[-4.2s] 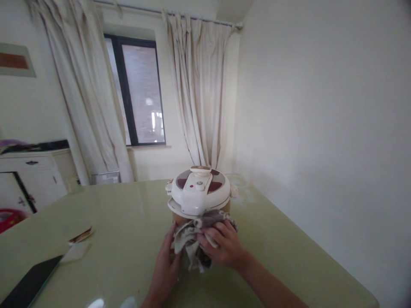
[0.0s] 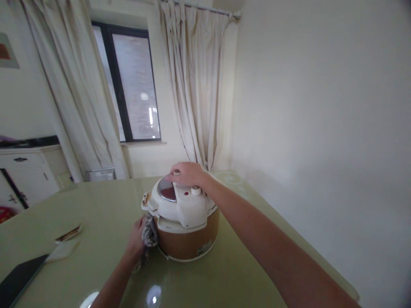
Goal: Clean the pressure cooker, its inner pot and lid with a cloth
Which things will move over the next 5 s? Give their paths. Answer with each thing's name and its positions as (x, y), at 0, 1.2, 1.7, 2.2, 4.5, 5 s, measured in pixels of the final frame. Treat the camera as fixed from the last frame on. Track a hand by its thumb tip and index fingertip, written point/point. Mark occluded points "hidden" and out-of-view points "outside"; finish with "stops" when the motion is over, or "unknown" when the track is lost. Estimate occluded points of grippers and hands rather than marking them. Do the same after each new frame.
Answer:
gray patterned cloth: hidden hidden (164, 249) (152, 241) (146, 232) (185, 248)

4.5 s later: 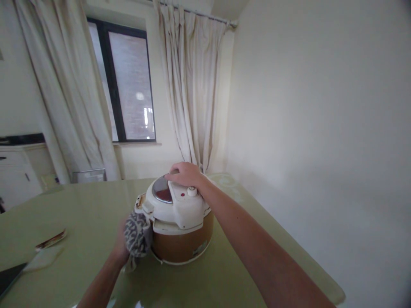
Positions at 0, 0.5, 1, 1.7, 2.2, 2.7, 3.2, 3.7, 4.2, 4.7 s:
gray patterned cloth: (137, 236) (178, 252) (170, 252) (158, 254) (179, 255) (198, 255) (170, 255) (147, 249) (148, 248) (149, 246)
left hand: (141, 219)/(141, 215) (205, 254)/(209, 244) unknown
right hand: (162, 176)/(170, 174) (163, 176)/(170, 174) (163, 176)/(170, 174) (162, 176)/(169, 174) (163, 176)/(170, 173) (163, 176)/(170, 173) (164, 177)/(170, 176) (161, 176)/(179, 174) (162, 174)/(181, 174) (169, 169)/(179, 173)

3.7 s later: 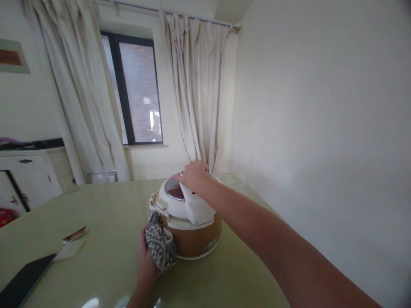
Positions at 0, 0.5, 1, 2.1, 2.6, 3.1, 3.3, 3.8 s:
gray patterned cloth: (161, 245) (161, 244) (162, 242) (157, 242) (155, 245) (163, 225) (170, 227) (178, 194)
white pressure cooker lid: (188, 194) (188, 194) (188, 193) (191, 191) (194, 192) (197, 193) stops
left hand: (159, 236)/(155, 224) (158, 238)/(153, 225) (158, 237)/(154, 225) (154, 236)/(151, 228) (152, 236)/(150, 229) (163, 206)/(164, 205) (165, 216)/(166, 213) (182, 183)/(184, 181)
right hand: (173, 176)/(188, 174) (174, 174)/(190, 174) (180, 170)/(188, 173) (183, 169)/(187, 171) unknown

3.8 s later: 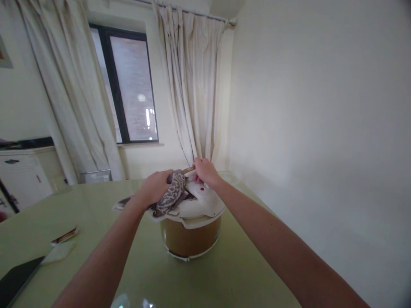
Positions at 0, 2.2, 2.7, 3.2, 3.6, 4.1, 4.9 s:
gray patterned cloth: (171, 193) hidden (194, 247) (202, 246) (176, 253) (186, 201) (216, 180)
brown pressure cooker body: (191, 235) (191, 235) (191, 235) (191, 235) (191, 235) (191, 235) (195, 255)
white pressure cooker lid: (193, 193) (188, 193) (188, 193) (187, 192) (188, 194) (188, 197) (187, 201)
right hand: (197, 160)/(192, 170) (178, 167)/(181, 169) (177, 167)/(182, 171) (176, 167)/(183, 170) (173, 167)/(175, 168) (183, 209)/(189, 179) (215, 182)/(211, 171)

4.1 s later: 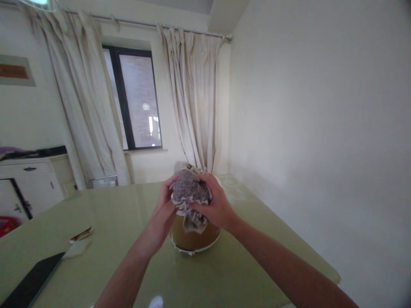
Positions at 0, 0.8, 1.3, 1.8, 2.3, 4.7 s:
gray patterned cloth: (191, 196) (217, 181) (208, 176) (191, 200) (188, 189) (181, 202)
brown pressure cooker body: (195, 235) (199, 245) (191, 256) (179, 239) (177, 236) (173, 236)
white pressure cooker lid: (192, 195) (191, 200) (183, 210) (176, 198) (174, 195) (168, 193)
left hand: (178, 198)/(179, 180) (187, 234)/(196, 233) unknown
right hand: (189, 203)/(193, 177) (216, 182)/(212, 173) (211, 181)/(208, 171) (196, 213)/(189, 196) (188, 200)/(186, 187) (184, 222)/(184, 211)

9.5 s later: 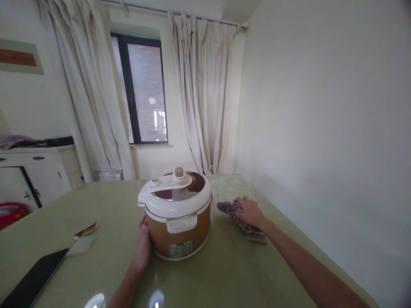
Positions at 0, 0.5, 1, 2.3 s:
gray patterned cloth: (240, 217) (231, 227) stops
right hand: (233, 214)/(234, 204) (177, 167)/(190, 164) (172, 174)/(178, 175) (167, 177)/(176, 173)

